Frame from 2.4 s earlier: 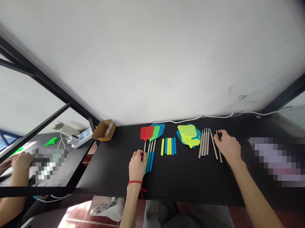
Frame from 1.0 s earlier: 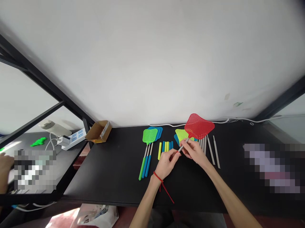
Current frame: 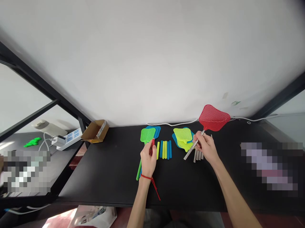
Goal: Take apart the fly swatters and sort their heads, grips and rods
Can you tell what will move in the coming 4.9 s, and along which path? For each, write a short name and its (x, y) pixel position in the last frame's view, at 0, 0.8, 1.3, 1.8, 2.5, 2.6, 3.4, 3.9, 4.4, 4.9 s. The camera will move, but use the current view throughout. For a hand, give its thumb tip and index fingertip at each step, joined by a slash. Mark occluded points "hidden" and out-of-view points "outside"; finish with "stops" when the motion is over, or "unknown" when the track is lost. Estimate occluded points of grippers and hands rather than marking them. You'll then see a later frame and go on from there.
red swatter head: (214, 118) (207, 119) (196, 119) (166, 132) (164, 135) (164, 134) (160, 133) stops
red grip: (153, 144) (156, 149) (160, 147) hidden hidden hidden hidden hidden hidden hidden
metal rod: (193, 146) (190, 148) (191, 152) (188, 167) (186, 168) stops
left hand: (154, 145)/(155, 141) (156, 149)/(156, 151) (158, 149)/(159, 150) (173, 141)/(171, 148) (172, 143)/(169, 150) (172, 143)/(169, 150) (168, 141)/(168, 149) (167, 140)/(166, 149) (169, 142)/(169, 151) (168, 141)/(164, 152)
right hand: (196, 133)/(196, 141) (191, 135)/(192, 143) (187, 138)/(190, 147) (176, 148)/(183, 163) (174, 149)/(176, 157) (173, 149)/(177, 157) (171, 149)/(177, 159) (171, 149)/(175, 159) stops

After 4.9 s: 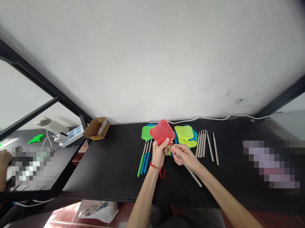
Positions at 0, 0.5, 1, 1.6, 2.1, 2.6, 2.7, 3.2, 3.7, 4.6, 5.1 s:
red swatter head: (162, 132) (152, 129) (181, 133) (185, 132) (182, 129) stops
metal rod: (187, 167) (200, 166) (229, 154) (224, 151) (222, 152) (220, 150) (220, 151) (218, 150) (213, 149) stops
green swatter head: (147, 132) (147, 132) (147, 132) (147, 132) (147, 132) (147, 132) (147, 132) (147, 132) (147, 132) (144, 127) (202, 126)
green grip: (141, 165) (141, 165) (141, 165) (141, 165) (141, 165) (141, 165) (141, 165) (141, 165) (138, 164) (135, 161) (172, 154)
metal rod: (144, 148) (144, 148) (144, 148) (144, 148) (144, 148) (144, 148) (144, 148) (144, 148) (144, 148) (139, 146) (182, 144)
metal rod: (215, 149) (215, 149) (215, 149) (215, 149) (215, 149) (215, 149) (215, 149) (216, 150) (211, 148) stops
left hand: (169, 138)/(165, 149) (159, 135)/(158, 144) (187, 140)/(186, 147) (191, 137)/(186, 147) (163, 142)/(164, 143) (153, 151)/(154, 148) (153, 151)/(153, 149) (159, 151)/(162, 149) (142, 155)/(144, 154) (138, 155)/(137, 157) (176, 152)/(177, 150)
right hand: (172, 146)/(175, 156) (187, 144)/(188, 153) (220, 137)/(220, 142) (217, 137)/(219, 139) (216, 137)/(219, 140) (216, 138)/(219, 141) (216, 138)/(219, 141) (218, 140)/(219, 142) (214, 140)/(215, 142) (172, 141)/(171, 142) (178, 138)/(180, 147)

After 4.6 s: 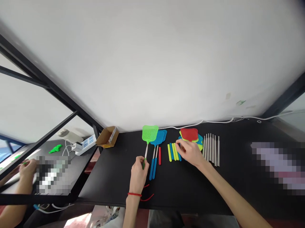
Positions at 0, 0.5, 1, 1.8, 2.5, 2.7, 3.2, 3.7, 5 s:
green swatter head: (150, 133) (205, 129) (198, 126) (200, 125) (199, 126) (197, 125) (195, 124) (199, 124) (202, 118)
green grip: (143, 165) (175, 158) (176, 155) (177, 153) (174, 156) (174, 156) (176, 156) (174, 163) (163, 151)
metal rod: (146, 151) (186, 148) (184, 145) (186, 144) (185, 146) (185, 145) (185, 144) (186, 147) (192, 150)
left hand: (146, 160)/(145, 162) (182, 156)/(182, 154) (181, 155)/(181, 153) (183, 152)/(184, 161) (184, 152)/(185, 159) (184, 152)/(185, 157) (184, 151)/(184, 161) (184, 151)/(185, 161) (168, 148)/(163, 148)
right hand: (177, 145)/(177, 147) (183, 142)/(185, 150) (182, 142)/(181, 147) (185, 141)/(185, 148) (184, 143)/(184, 149) (182, 141)/(183, 149) (184, 141)/(185, 149) (186, 140)/(187, 148) (192, 136)/(194, 144)

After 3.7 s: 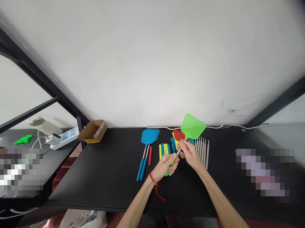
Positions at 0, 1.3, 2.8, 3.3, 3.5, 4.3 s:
green swatter head: (193, 127) (196, 121) (194, 123) (192, 123) (189, 124) (165, 133)
green grip: (170, 168) (157, 152) (160, 154) stops
metal rod: (180, 149) (185, 153) (185, 154) (184, 155) (183, 156) (185, 166)
blue swatter head: (149, 136) (149, 136) (150, 137) (140, 138) (134, 139) (131, 138)
metal rod: (144, 152) hidden (146, 148) (139, 151) (132, 152) (128, 154)
blue fly swatter: (147, 151) hidden (149, 148) (141, 151) (134, 151) (131, 153)
left hand: (176, 153)/(177, 164) (160, 149)/(155, 148) (148, 148)/(146, 149) (141, 151)/(140, 154) (134, 151)/(133, 154) (174, 142)/(174, 146)
right hand: (180, 142)/(179, 151) (186, 138)/(186, 146) (185, 140)/(186, 148) (184, 140)/(185, 148) (182, 141)/(184, 150) (173, 149)/(180, 161)

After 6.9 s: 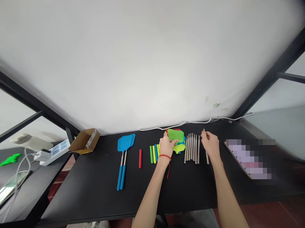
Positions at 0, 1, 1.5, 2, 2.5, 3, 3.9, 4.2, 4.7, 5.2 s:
metal rod: (206, 148) (203, 156) (197, 151) stops
blue swatter head: (124, 143) (124, 143) (122, 144) (149, 127) (181, 118) (180, 125) stops
blue grip: (120, 178) (120, 178) (117, 181) (134, 166) (160, 151) (160, 156) (159, 165) (158, 163) (161, 162) (162, 166)
metal rod: (122, 159) (122, 159) (120, 160) (141, 149) (169, 139) (168, 144) (170, 147) (170, 144) (171, 145) (171, 147)
left hand: (181, 140)/(173, 135) (119, 170)/(120, 170) (120, 166)/(120, 170) (140, 159)/(139, 160) (166, 147)/(167, 147) (167, 150)/(168, 158) (167, 151)/(166, 161) (167, 150)/(169, 159) (169, 150)/(169, 158) (168, 152)/(168, 161)
right hand: (201, 131)/(200, 138) (200, 139)/(203, 142) (200, 138)/(203, 142) (189, 134)/(192, 138) (167, 137)/(167, 143) (167, 141)/(168, 148) (169, 142)/(170, 149) (169, 141)/(168, 148) (169, 139)/(171, 147) (170, 140)/(171, 148)

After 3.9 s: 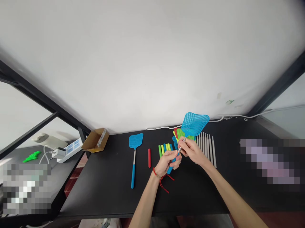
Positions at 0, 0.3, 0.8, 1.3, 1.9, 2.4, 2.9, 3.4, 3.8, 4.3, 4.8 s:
red grip: (150, 158) (150, 158) (150, 158) (150, 158) (150, 158) (150, 158) (152, 158) (158, 154) (159, 154) (159, 154) hidden
blue swatter head: (194, 124) (193, 123) (194, 123) (194, 124) (206, 119) (198, 120) (198, 120) (198, 121) (192, 121) (185, 123) (173, 128)
blue grip: (172, 166) (170, 163) (174, 162) (174, 167) (168, 183) (144, 156) (147, 156) (156, 153) (156, 153) (153, 154) (153, 154)
metal rod: (181, 146) (181, 144) (182, 145) (183, 146) (188, 153) (185, 154) (185, 153) (185, 154) (185, 156) (187, 159) (189, 163)
left hand: (179, 151)/(178, 161) (178, 150)/(180, 159) (180, 150)/(181, 158) (179, 151)/(179, 161) (172, 164)/(173, 177) (145, 155)/(146, 156) (148, 157)/(146, 156) (157, 156)/(157, 153) (157, 154)/(156, 152) (149, 151)/(150, 149) (175, 140)/(176, 144)
right hand: (180, 142)/(181, 149) (180, 140)/(179, 147) (180, 139)/(182, 147) (181, 139)/(182, 148) (192, 132)/(193, 141) (187, 136)/(188, 144) (187, 136)/(188, 144) (187, 135)/(188, 144) (184, 137)/(186, 147) (182, 139)/(185, 150) (178, 143)/(184, 154)

